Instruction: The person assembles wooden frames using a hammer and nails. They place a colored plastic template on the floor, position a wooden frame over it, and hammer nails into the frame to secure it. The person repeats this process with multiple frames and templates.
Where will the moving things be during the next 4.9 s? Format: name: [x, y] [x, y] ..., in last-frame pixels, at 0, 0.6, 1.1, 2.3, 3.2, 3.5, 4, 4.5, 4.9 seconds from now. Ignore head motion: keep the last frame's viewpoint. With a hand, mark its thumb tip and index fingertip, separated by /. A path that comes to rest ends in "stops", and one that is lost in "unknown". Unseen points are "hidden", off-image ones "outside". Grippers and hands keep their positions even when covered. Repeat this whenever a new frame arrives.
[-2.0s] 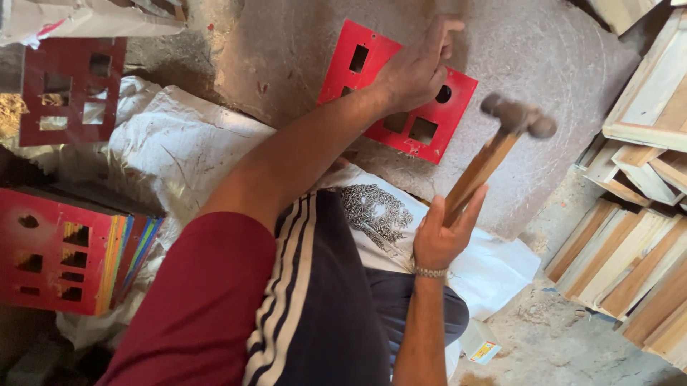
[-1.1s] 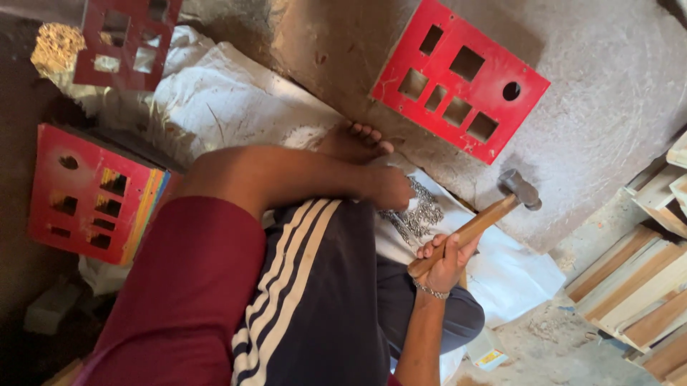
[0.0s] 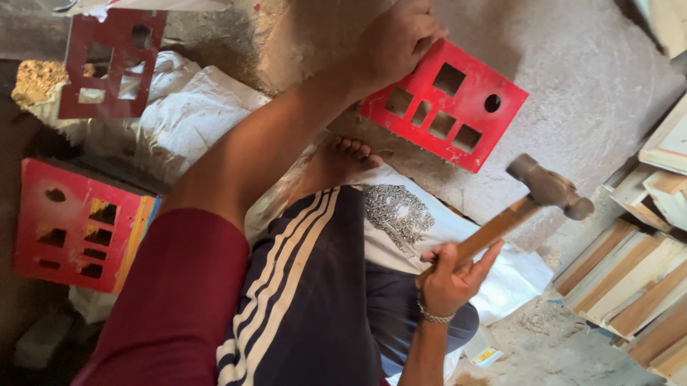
wooden-handled ball-peen hammer: [509, 220] [463, 109] [463, 92] [419, 217] [492, 221] [452, 235] [457, 232] [453, 233] [448, 230]
wooden frame with red cutout template: [444, 101] [436, 100] [438, 103] [441, 99] [461, 103] [426, 113] stops
left hand: [433, 42]/[440, 38] [430, 41]/outside [431, 37]/outside [442, 47]/[450, 23] [481, 96]/[490, 79] [439, 92]/[431, 75] [382, 224]/[381, 218] [410, 219]/[410, 219] [475, 82]/[485, 79]
right hand: [449, 248]/[498, 238] [429, 167]/[466, 139] [431, 151]/[464, 119] [388, 254]/[422, 233] [455, 241]/[496, 233] [425, 256]/[456, 242] [432, 252]/[459, 236] [432, 252]/[458, 236] [428, 251]/[453, 235]

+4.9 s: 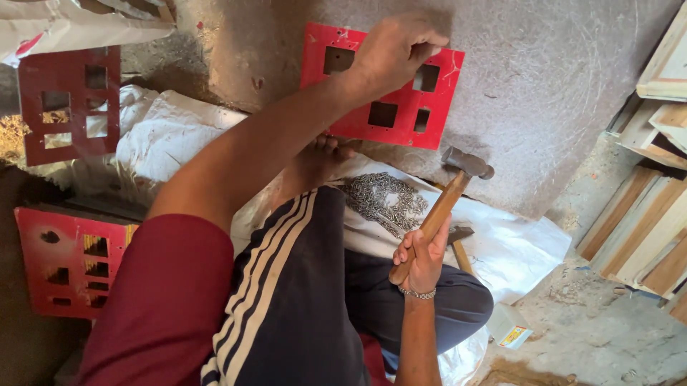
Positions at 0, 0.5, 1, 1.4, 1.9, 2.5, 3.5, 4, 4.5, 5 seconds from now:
wooden-handled ball-peen hammer: [440, 209] [448, 208] [467, 121] [453, 106] [455, 109] [458, 102] [478, 191] [464, 206] stops
wooden frame with red cutout template: [384, 96] [386, 97] [377, 92] [375, 93] [375, 92] [366, 85] [377, 85] stops
left hand: [429, 46]/[438, 41] [428, 54]/[435, 53] [427, 51]/[442, 16] [430, 48]/outside [426, 47]/outside [415, 40]/outside [427, 72]/[439, 35] [378, 200]/[375, 195] [376, 98]/[387, 90] [349, 33]/[347, 29]
right hand: [419, 234]/[448, 213] [419, 234]/[455, 215] [429, 177]/[466, 151] [427, 163]/[456, 132] [428, 162]/[460, 132] [423, 154]/[455, 126] [435, 218]/[482, 203] [443, 223]/[446, 216] [453, 228]/[458, 204] [449, 222]/[452, 210]

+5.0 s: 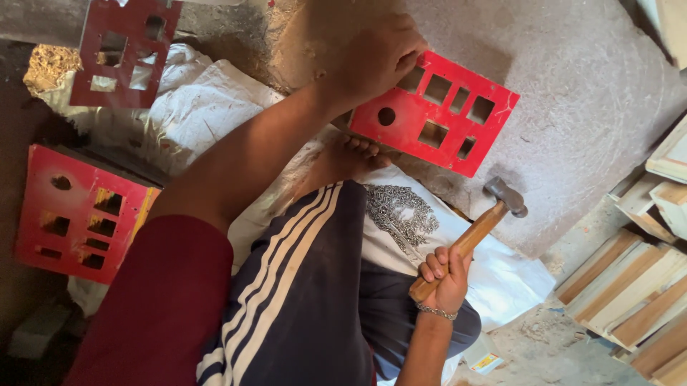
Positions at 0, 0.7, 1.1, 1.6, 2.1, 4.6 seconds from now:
wooden-handled ball-peen hammer: [474, 234] [446, 141] [442, 100] [452, 103] [573, 130] [451, 225]
left hand: [416, 55]/[417, 52] [415, 52]/[420, 50] [418, 47]/[414, 2] [417, 46]/[409, 5] [402, 40]/[403, 15] outside
right hand: [458, 247]/[461, 236] [415, 189]/[454, 163] [415, 157]/[449, 124] [417, 158]/[452, 127] [473, 181]/[532, 162] [428, 239]/[453, 223]

